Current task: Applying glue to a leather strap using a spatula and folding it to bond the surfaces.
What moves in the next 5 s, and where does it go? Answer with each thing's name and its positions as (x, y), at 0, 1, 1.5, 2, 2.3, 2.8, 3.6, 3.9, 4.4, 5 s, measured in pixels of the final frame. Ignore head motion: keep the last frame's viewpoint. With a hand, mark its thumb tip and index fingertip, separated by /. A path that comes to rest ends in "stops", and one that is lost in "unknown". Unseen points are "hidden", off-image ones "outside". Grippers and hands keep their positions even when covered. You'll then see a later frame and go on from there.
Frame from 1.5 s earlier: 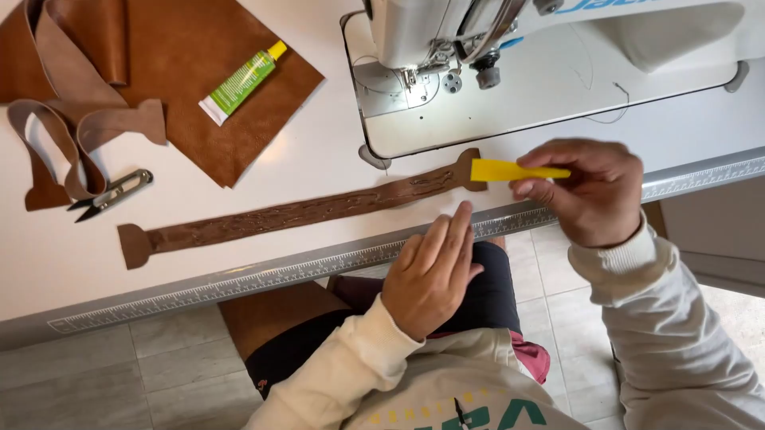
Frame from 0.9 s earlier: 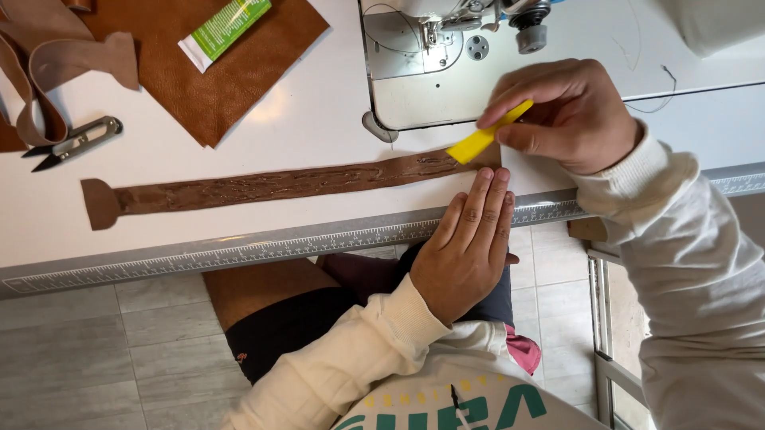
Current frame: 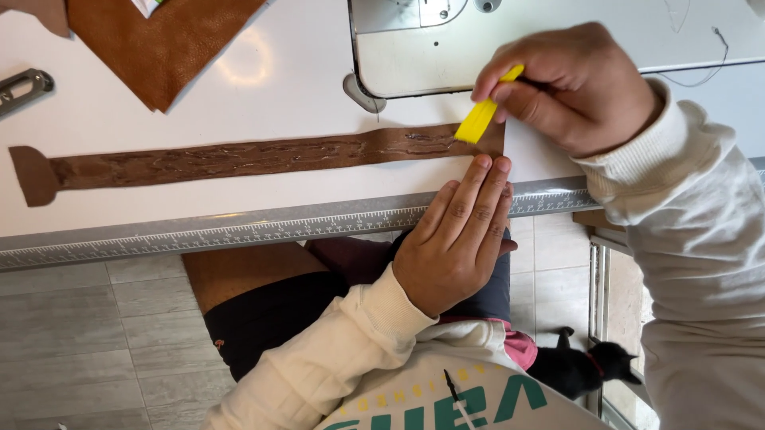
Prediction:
yellow plastic spatula: (488, 105) (502, 87) (497, 150) (484, 161) (477, 177) (478, 181) (468, 179) (475, 159) (481, 159) (468, 184)
left hand: (519, 248)/(514, 184) (516, 245)/(512, 182) (511, 243)/(519, 189) (467, 242)/(448, 191) (468, 241)/(448, 184) (468, 238)/(449, 182) stops
right hand: (492, 93)/(475, 93) (508, 75)/(495, 75) (506, 164)/(505, 160) (490, 165)/(486, 164) (486, 184)/(477, 183) (482, 183)/(478, 187) (473, 186)/(469, 185) (486, 156)/(476, 164) (496, 156)/(478, 164) (475, 192)/(471, 192)

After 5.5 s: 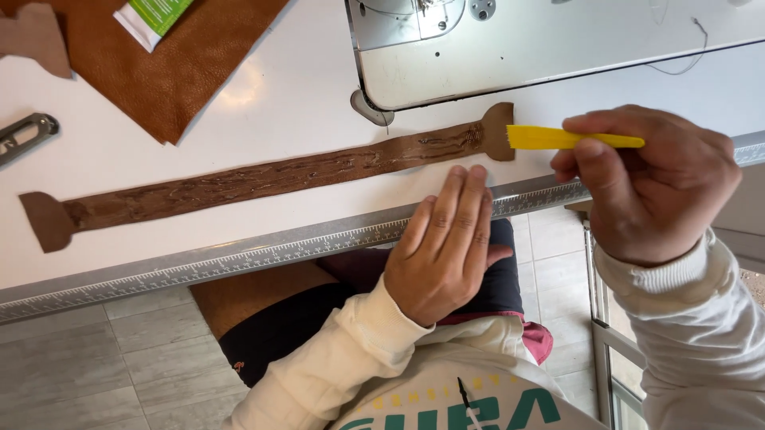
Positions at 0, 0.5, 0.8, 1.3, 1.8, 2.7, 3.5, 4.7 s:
yellow plastic spatula: (568, 140) (439, 171) (278, 215) (96, 218) (194, 201) (218, 201) (251, 188) (391, 171)
left hand: (518, 252)/(489, 191) (287, 284)/(242, 256) (62, 301)/(19, 278) (49, 296)/(49, 248) (44, 302)/(50, 244) (41, 303)/(51, 242) (41, 301)/(47, 242) (67, 291)/(62, 247)
right hand: (580, 135)/(572, 117) (438, 189)/(441, 164) (278, 224)/(286, 214) (93, 231)/(106, 203) (202, 208)/(213, 190) (231, 216)/(227, 189) (277, 198)/(250, 179) (407, 169)/(404, 163)

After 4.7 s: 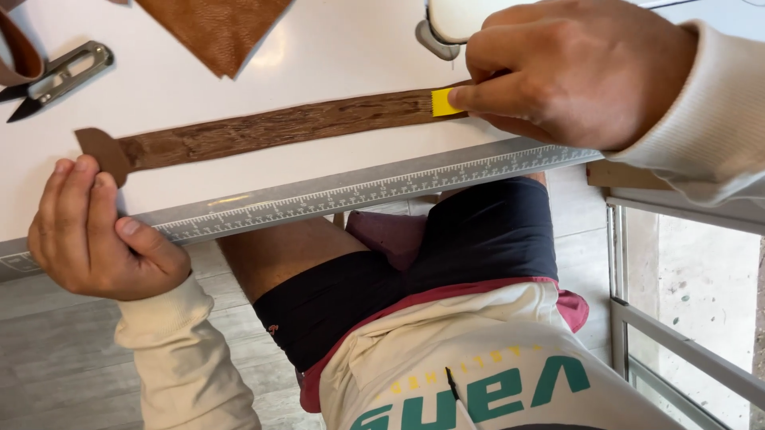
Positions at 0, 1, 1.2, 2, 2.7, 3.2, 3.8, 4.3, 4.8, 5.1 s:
yellow plastic spatula: (448, 102) (551, 96) (578, 86) (540, 83) (696, 12) (574, 129) outside outside outside outside
green glue tube: outside outside outside outside outside outside outside (357, 41) (482, 280) (489, 287)
yellow glue cap: hidden hidden hidden hidden hidden outside outside outside (443, 335) (479, 358)
left hand: (118, 220)/(110, 176) (134, 222)/(123, 176) (133, 222)/(120, 176) (134, 223)/(120, 175) (134, 220)/(121, 175) (131, 249)/(84, 208) outside (371, 45)/(347, 18) (447, 326)/(447, 308) (438, 318)/(398, 328)
right hand: (468, 97)/(463, 93) (582, 101)/(569, 91) (606, 89)/(599, 79) (568, 92)/(557, 77) outside (603, 142)/(607, 129) outside outside/(720, 1) (489, 275)/(471, 243) (486, 292)/(487, 254)

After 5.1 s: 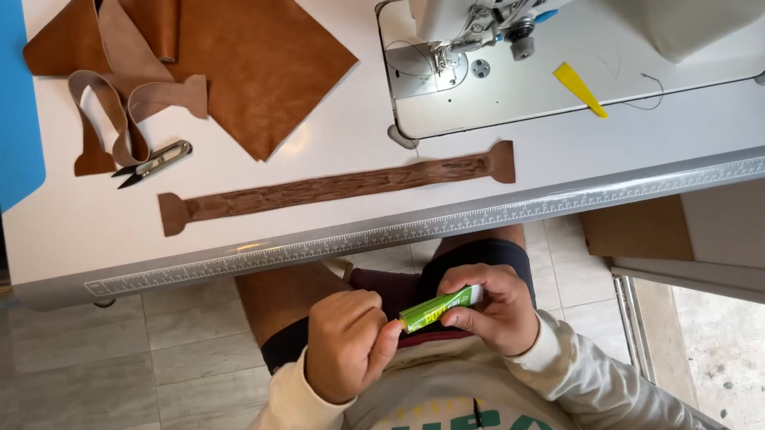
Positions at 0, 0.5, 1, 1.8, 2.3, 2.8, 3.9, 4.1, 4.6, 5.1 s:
green glue tube: (440, 309) (466, 271) (498, 145) (481, 143) (447, 147) (443, 147) (404, 154) (444, 150) (464, 162) (500, 153)
yellow glue cap: (398, 325) (392, 292) hidden hidden hidden hidden hidden hidden hidden hidden
left hand: (393, 323)/(370, 340) (381, 284)/(393, 312) (426, 229)/(415, 218) (434, 219)/(427, 199) (426, 214)/(428, 200) (427, 215)/(427, 196) (418, 218)/(429, 205) (419, 215)/(429, 204) (434, 222)/(429, 199) (437, 222)/(429, 203)
right hand: (445, 320)/(446, 290) (481, 272)/(461, 258) (501, 126)/(487, 135) (476, 128)/(472, 134) (436, 135)/(438, 139) (432, 136)/(435, 139) (389, 143)/(396, 151) (432, 142)/(438, 146) (450, 151)/(451, 156) (488, 143)/(488, 152)

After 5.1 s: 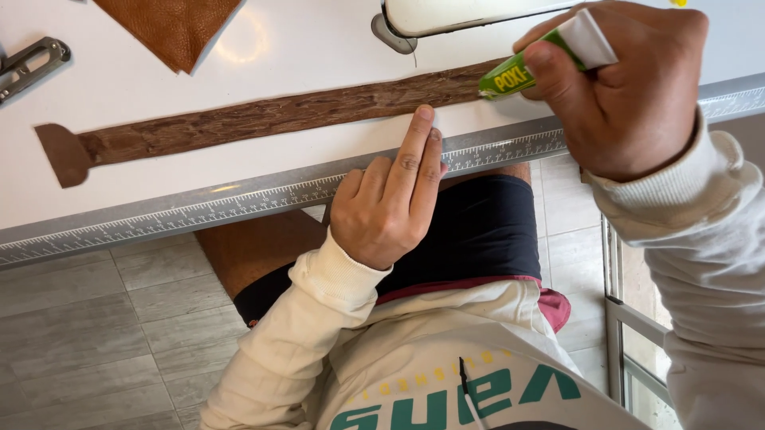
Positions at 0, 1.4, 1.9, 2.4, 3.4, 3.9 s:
green glue tube: (545, 59) (422, 77) (408, 84) (386, 82) (438, 75) (348, 74)
left hand: (445, 164)/(433, 135) (389, 174)/(373, 144) (365, 179)/(352, 153) (354, 180)/(343, 151) (350, 179)/(341, 154) (255, 191)/(236, 167)
right hand: (532, 39)/(523, 58) (397, 65)/(405, 66) (382, 71)/(390, 80) (359, 75)/(371, 79) (420, 53)/(424, 57) (319, 59)/(338, 59)

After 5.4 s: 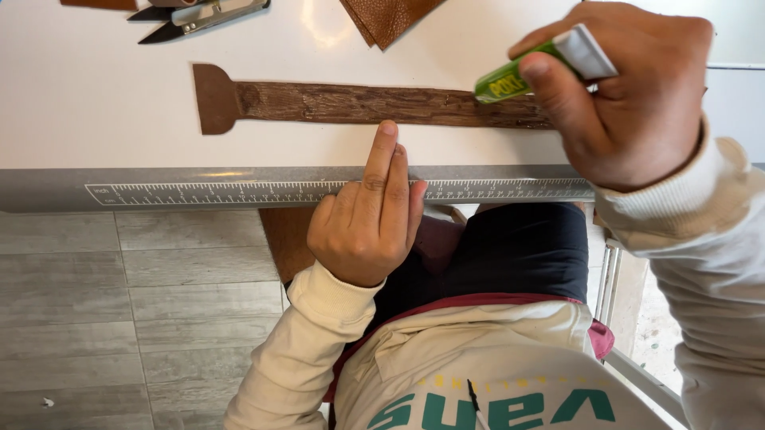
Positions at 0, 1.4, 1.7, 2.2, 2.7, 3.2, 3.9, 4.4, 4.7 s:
green glue tube: (543, 67) (525, 72) (580, 78) (571, 103) (563, 104) (469, 71) (561, 279) (615, 294) (622, 290)
yellow glue cap: hidden hidden hidden hidden hidden hidden (436, 254) (585, 297) (588, 290)
left hand: (424, 184)/(397, 149) (421, 187)/(397, 150) (423, 185)/(399, 149) (420, 185)/(397, 153) (422, 186)/(398, 150) (418, 190)/(397, 155) (422, 244)/(429, 205) (573, 290)/(590, 253) (587, 290)/(603, 276)
right hand: (534, 53)/(517, 62) (509, 55)/(496, 70) (571, 61)/(553, 72) (558, 93)/(541, 95) (556, 97)/(536, 96) (458, 58)/(443, 60) (542, 301)/(552, 268) (586, 297)/(584, 269) (601, 293)/(599, 267)

